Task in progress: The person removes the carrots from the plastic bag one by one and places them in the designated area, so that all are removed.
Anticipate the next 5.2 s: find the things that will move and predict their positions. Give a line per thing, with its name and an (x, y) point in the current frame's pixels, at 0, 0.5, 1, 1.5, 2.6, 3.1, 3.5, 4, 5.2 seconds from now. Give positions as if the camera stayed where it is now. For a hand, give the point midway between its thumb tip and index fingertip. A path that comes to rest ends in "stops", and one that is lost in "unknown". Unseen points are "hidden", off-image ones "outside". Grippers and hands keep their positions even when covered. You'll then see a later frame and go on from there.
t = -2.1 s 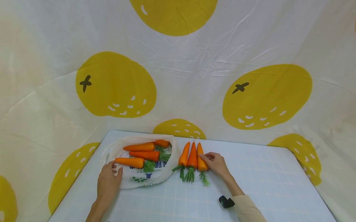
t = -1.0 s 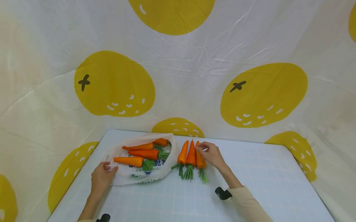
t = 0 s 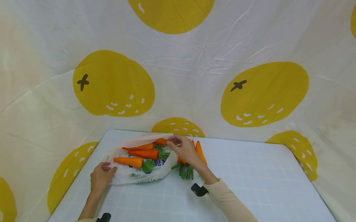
light orange carrot with broad leaves: (130, 162) (130, 162) (130, 162) (130, 161) (129, 162) (134, 164) (138, 160) (145, 149) (174, 134)
left hand: (110, 168) (110, 168) (109, 168) (105, 162) (107, 158) (106, 158) (106, 158) (106, 159) (107, 165)
right hand: (166, 143) (153, 149) (143, 155) (135, 160) (131, 164) (138, 168) (141, 165) (146, 155) (173, 140)

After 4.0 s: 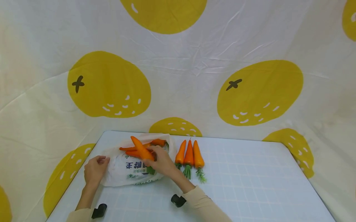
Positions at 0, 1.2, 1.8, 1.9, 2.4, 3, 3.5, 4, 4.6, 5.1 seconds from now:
light orange carrot with broad leaves: (142, 150) (171, 134) (185, 133) (188, 134) (199, 138) (209, 143) (211, 149) (209, 155) stops
left hand: (103, 161) (104, 167) stops
right hand: (143, 156) (170, 140) (185, 139) (187, 139) (198, 144) (209, 149) (213, 154) (211, 159) stops

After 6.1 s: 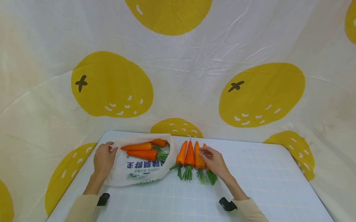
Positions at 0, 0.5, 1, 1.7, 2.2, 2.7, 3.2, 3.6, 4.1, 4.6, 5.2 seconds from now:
dark orange carrot with green stalks: (144, 155) (144, 155) (144, 155) (144, 155) (144, 155) (143, 154) (142, 155) (140, 159) (139, 158) (143, 152) (152, 146)
left hand: (112, 148) (112, 145) (116, 141) (122, 137) (122, 134) (123, 133) (123, 134) (123, 135) (122, 136) (122, 137) (121, 140)
right hand: (199, 154) (186, 154) (174, 151) (150, 150) (143, 153) (144, 156) (145, 156) (144, 159) (144, 160) (146, 155) (150, 153)

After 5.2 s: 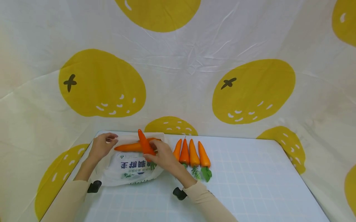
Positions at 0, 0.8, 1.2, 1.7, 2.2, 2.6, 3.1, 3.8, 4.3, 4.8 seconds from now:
dark orange carrot with green stalks: (146, 145) (160, 138) (166, 135) (176, 135) (186, 138) (196, 139) (208, 139) (218, 148) (216, 152) (212, 154)
left hand: (114, 140) (116, 148) (118, 153) (118, 161) (110, 168) (103, 173) (102, 176) (103, 178) stops
right hand: (143, 152) (157, 142) (164, 139) (175, 138) (186, 141) (196, 142) (210, 142) (220, 150) (218, 155) (213, 157)

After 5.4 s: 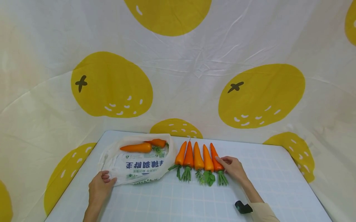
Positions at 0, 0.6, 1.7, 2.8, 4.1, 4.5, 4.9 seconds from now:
left hand: (109, 178) (106, 170) (116, 145) (123, 141) (122, 136) stops
right hand: (218, 161) (220, 157) (199, 154) (170, 146) (140, 148) (138, 149) (138, 151)

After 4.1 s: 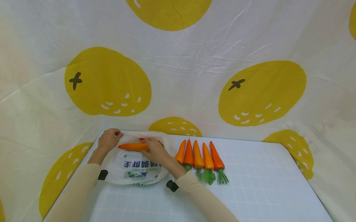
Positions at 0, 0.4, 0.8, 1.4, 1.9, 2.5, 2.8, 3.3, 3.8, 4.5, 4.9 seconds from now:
orange carrot with feathery leaves: (135, 147) (135, 147) (134, 146) (134, 154) (136, 156) (139, 150) (142, 145) (151, 137) (165, 133) (189, 133) (200, 137)
right hand: (139, 148) (137, 149) (137, 150) (136, 155) (139, 159) (140, 156) (142, 151) (150, 142) (165, 137) (190, 136) (202, 140)

